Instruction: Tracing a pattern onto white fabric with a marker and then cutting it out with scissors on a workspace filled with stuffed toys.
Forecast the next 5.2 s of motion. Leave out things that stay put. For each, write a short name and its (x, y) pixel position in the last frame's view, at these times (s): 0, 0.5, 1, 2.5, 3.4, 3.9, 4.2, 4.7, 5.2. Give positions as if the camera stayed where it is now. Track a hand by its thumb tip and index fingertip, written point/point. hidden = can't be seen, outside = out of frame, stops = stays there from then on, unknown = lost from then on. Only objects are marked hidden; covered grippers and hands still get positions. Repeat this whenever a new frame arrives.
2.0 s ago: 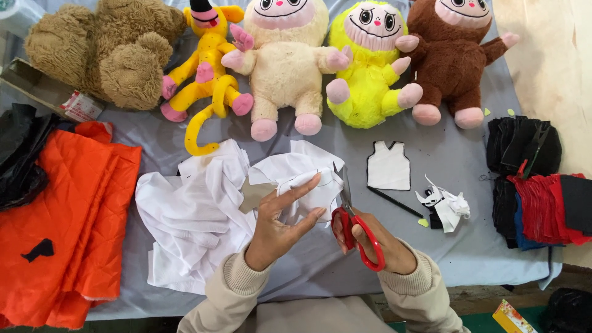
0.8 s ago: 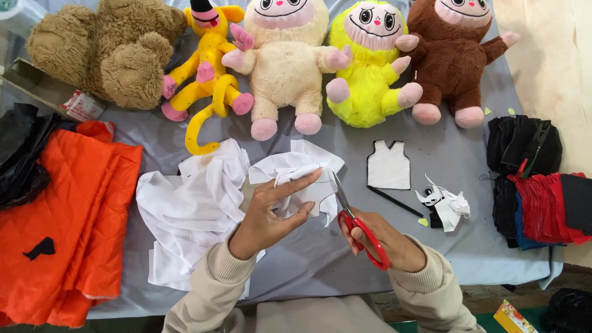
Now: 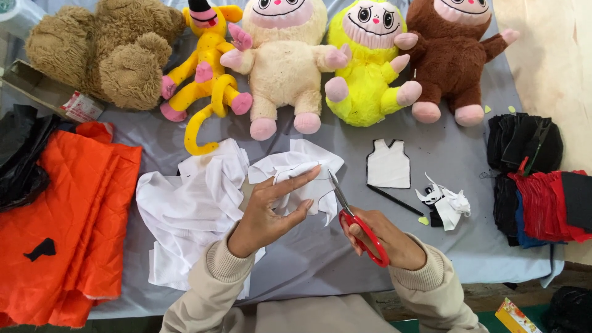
red-handled scissors: (351, 216) (350, 212) (347, 203) (338, 217) (338, 216) (339, 217) (340, 217) (344, 219) (348, 219)
left hand: (313, 203)/(320, 171) (307, 195)/(310, 162) (258, 163)/(279, 153) (318, 196)/(299, 171) (321, 194)/(303, 168) (321, 194)/(305, 167) (323, 196)/(307, 166) (321, 196)/(311, 163) (318, 195)/(311, 164)
right hand: (348, 223)/(347, 239) (350, 219)/(350, 235) (349, 204)/(340, 225) (334, 221)/(321, 230) (337, 220)/(320, 231) (338, 224)/(325, 231) (339, 224)/(329, 232) (341, 227)/(337, 238) (342, 225)/(344, 237)

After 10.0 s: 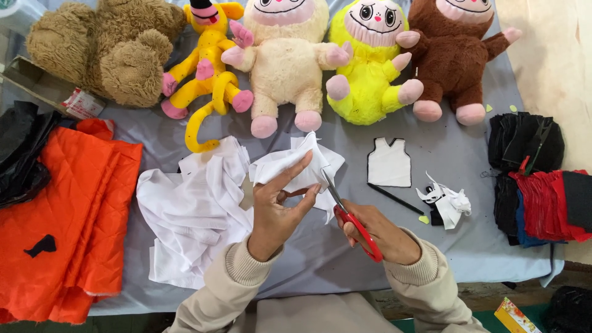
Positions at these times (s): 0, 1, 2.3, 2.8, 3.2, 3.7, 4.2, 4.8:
left hand: (321, 188)/(310, 154) (320, 183)/(305, 150) (320, 182)/(302, 145) stops
right hand: (343, 222)/(340, 231) (335, 214)/(337, 229) (333, 214)/(334, 224) (330, 218)/(333, 224) (329, 214)/(334, 222) stops

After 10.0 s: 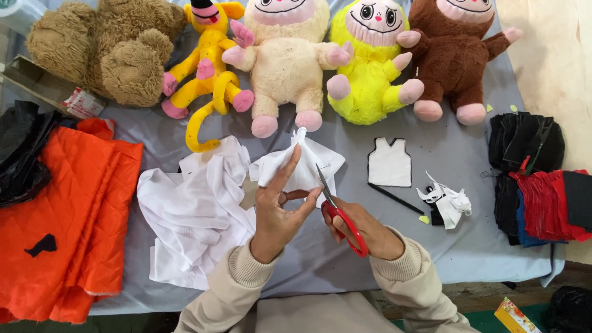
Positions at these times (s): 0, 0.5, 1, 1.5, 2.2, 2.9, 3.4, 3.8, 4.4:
red-handled scissors: (334, 208) (334, 207) (333, 206) (337, 204) (342, 228) (345, 217) (346, 219) (343, 224) (346, 218)
left hand: (318, 191)/(297, 150) (322, 194)/(303, 152) (321, 193)/(301, 153) (306, 198)/(287, 170) (275, 176)/(299, 170) (290, 175)/(297, 170) (304, 200)/(307, 155) (307, 200)/(319, 171) (297, 183)/(294, 172)
right hand: (332, 215)/(327, 227) (331, 214)/(326, 228) (331, 214)/(327, 230) (339, 209)/(330, 228) (337, 232)/(344, 243) (347, 227)/(350, 237) (344, 226)/(350, 235) (340, 232)/(345, 241) (349, 228)/(352, 238)

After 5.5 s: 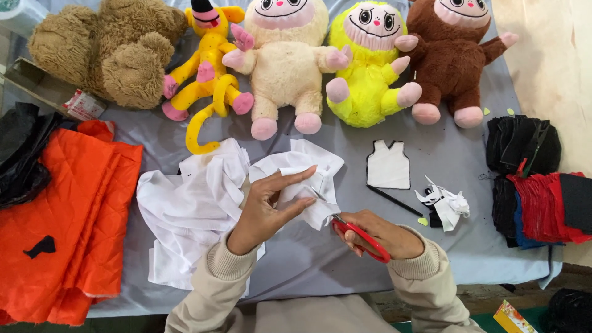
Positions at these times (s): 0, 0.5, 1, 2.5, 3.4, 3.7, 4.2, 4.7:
right hand: (342, 231)/(348, 246) (344, 231)/(346, 247) (343, 233)/(347, 247) (348, 228)/(336, 245) (342, 229)/(334, 245) stops

